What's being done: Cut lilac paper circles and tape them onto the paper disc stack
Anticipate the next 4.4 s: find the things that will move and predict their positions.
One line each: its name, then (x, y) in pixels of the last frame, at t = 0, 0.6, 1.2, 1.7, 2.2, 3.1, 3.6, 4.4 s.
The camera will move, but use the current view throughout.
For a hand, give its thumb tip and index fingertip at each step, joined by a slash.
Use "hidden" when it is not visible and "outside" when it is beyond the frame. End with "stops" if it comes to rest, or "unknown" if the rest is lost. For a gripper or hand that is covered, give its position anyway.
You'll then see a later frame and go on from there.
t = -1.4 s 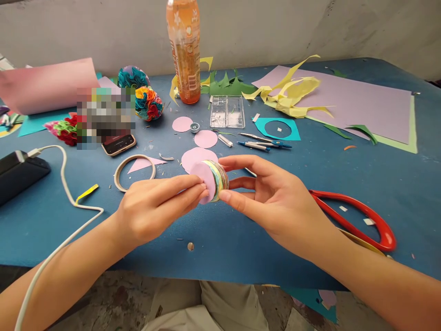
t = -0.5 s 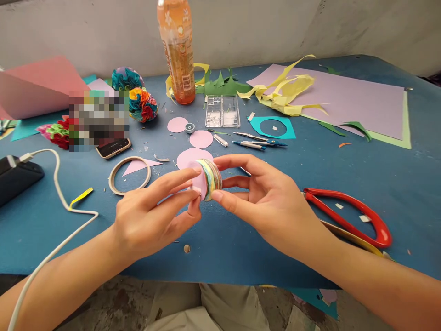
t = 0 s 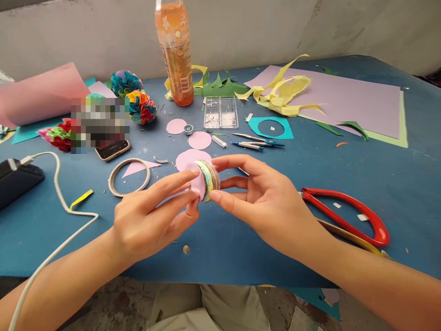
right hand: (211, 192)/(210, 165) (212, 193)/(209, 166) (210, 192)/(208, 167) (211, 190)/(208, 166) (211, 190)/(208, 168) (207, 196)/(206, 174) (210, 195)/(209, 172) (208, 191)/(211, 171)

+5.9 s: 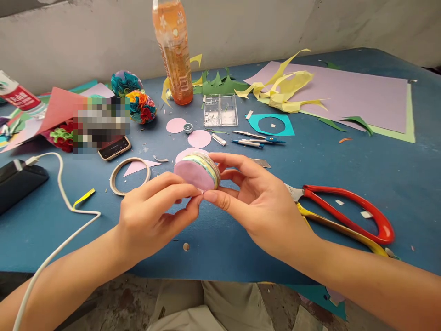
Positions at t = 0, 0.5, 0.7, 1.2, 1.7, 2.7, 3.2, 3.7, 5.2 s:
stack of paper discs: (197, 171) (200, 170) (198, 173) (192, 209) stops
lilac paper circle: (199, 138) (199, 138) (199, 138) (199, 138) (199, 138) (187, 138) (149, 167) (170, 201) (195, 206)
white tape backing strip: (199, 191) (177, 175) (186, 176) (201, 177) stops
left hand: (196, 192)/(202, 196) (167, 166)/(167, 176) (151, 142)/(153, 146) (170, 156)/(163, 165) (185, 172)/(190, 166) (172, 156)/(178, 157) (173, 157)/(176, 149) (179, 187)/(176, 186) (192, 213)/(196, 193)
right hand: (205, 191)/(206, 158) (210, 179)/(210, 149) (209, 176)/(206, 152) (209, 179)/(201, 178) (204, 171)/(197, 158) (200, 135)/(184, 126) (184, 159)/(172, 138) (193, 182)/(193, 169) (196, 192)/(198, 179)

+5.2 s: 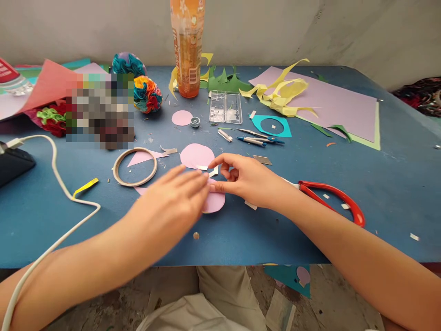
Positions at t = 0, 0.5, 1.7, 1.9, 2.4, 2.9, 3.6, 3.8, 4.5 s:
roll of double-sided tape: (135, 166) (135, 166) (154, 164) (160, 163) (159, 172) (167, 164) (170, 250) (172, 241) (160, 234)
left hand: (207, 204)/(208, 186) (232, 265)/(223, 189) (168, 195)/(163, 195) (180, 186)/(181, 186) (180, 181)/(179, 179) (178, 182)/(176, 186) (206, 294)/(154, 320) (199, 286)/(160, 295) (180, 290)/(149, 275)
right hand: (208, 185)/(208, 172) (221, 150)/(218, 153) (169, 205)/(170, 193) (185, 197)/(191, 189) (197, 184)/(194, 170) (301, 199)/(293, 193) outside/(196, 325) (197, 306)/(199, 304) (195, 301)/(180, 300)

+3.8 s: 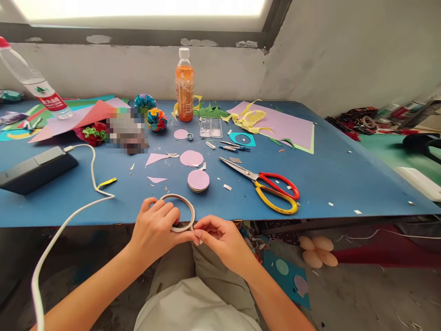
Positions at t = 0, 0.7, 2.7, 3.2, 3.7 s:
roll of double-sided tape: (176, 212) (167, 208) hidden hidden (184, 292)
left hand: (195, 222)/(173, 227) (184, 224)/(164, 223) unknown
right hand: (194, 229)/(195, 233) (193, 228)/(184, 227) (182, 213)/(179, 219) (214, 206)/(207, 200) (261, 187)/(268, 183)

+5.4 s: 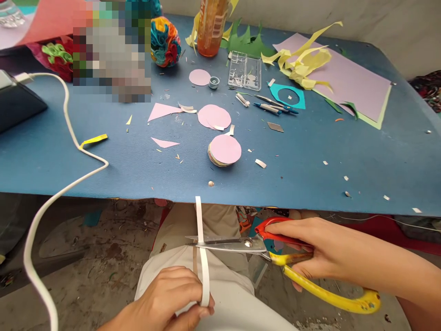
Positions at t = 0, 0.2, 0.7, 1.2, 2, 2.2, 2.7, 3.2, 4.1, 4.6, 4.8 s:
roll of double-sided tape: (201, 276) (202, 278) (186, 298) (134, 160) (129, 143) stops
red and yellow scissors: hidden (261, 243) (245, 234) (279, 216) (368, 166) (368, 166) (368, 166) (368, 166) (384, 148) (314, 142) (310, 144)
strip of white double-sided tape: (199, 220) (200, 219) (199, 220) (199, 220) (199, 220) (197, 218) (246, 182) (264, 124) (266, 44) (277, 60) (282, 68)
left hand: (208, 304)/(214, 308) (205, 311)/(211, 309) outside (146, 178)/(146, 169) (180, 214)/(192, 203) (190, 211)/(199, 202) (200, 191)/(196, 158) (269, 120)/(256, 136) (261, 42)/(250, 79) (268, 58)/(256, 91) (269, 70)/(259, 99)

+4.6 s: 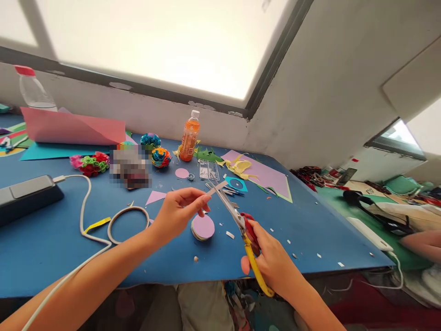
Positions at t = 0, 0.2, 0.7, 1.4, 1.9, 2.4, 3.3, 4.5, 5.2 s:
red and yellow scissors: (242, 223) (240, 225) (253, 222) (238, 246) (252, 230) (252, 230) (255, 234) (242, 239) (245, 240)
strip of white double-sided tape: (216, 188) (219, 191) (202, 191) (208, 198) (205, 199) (209, 207) (210, 197) (218, 206) (201, 192)
left hand: (211, 196)/(210, 202) (212, 199)/(212, 205) (204, 190)/(202, 199) (209, 213)/(210, 203) (207, 219)/(208, 204) (207, 228)/(212, 211) (213, 207)/(215, 198) (215, 214)/(203, 176) (208, 201)/(194, 171)
right hand: (245, 252)/(239, 227) (249, 253)/(238, 228) (256, 249)/(250, 241) (247, 262)/(252, 247) (261, 244)/(265, 236) (260, 244)/(260, 233) (251, 263)/(256, 234) (252, 268)/(242, 243) (253, 257)/(255, 239)

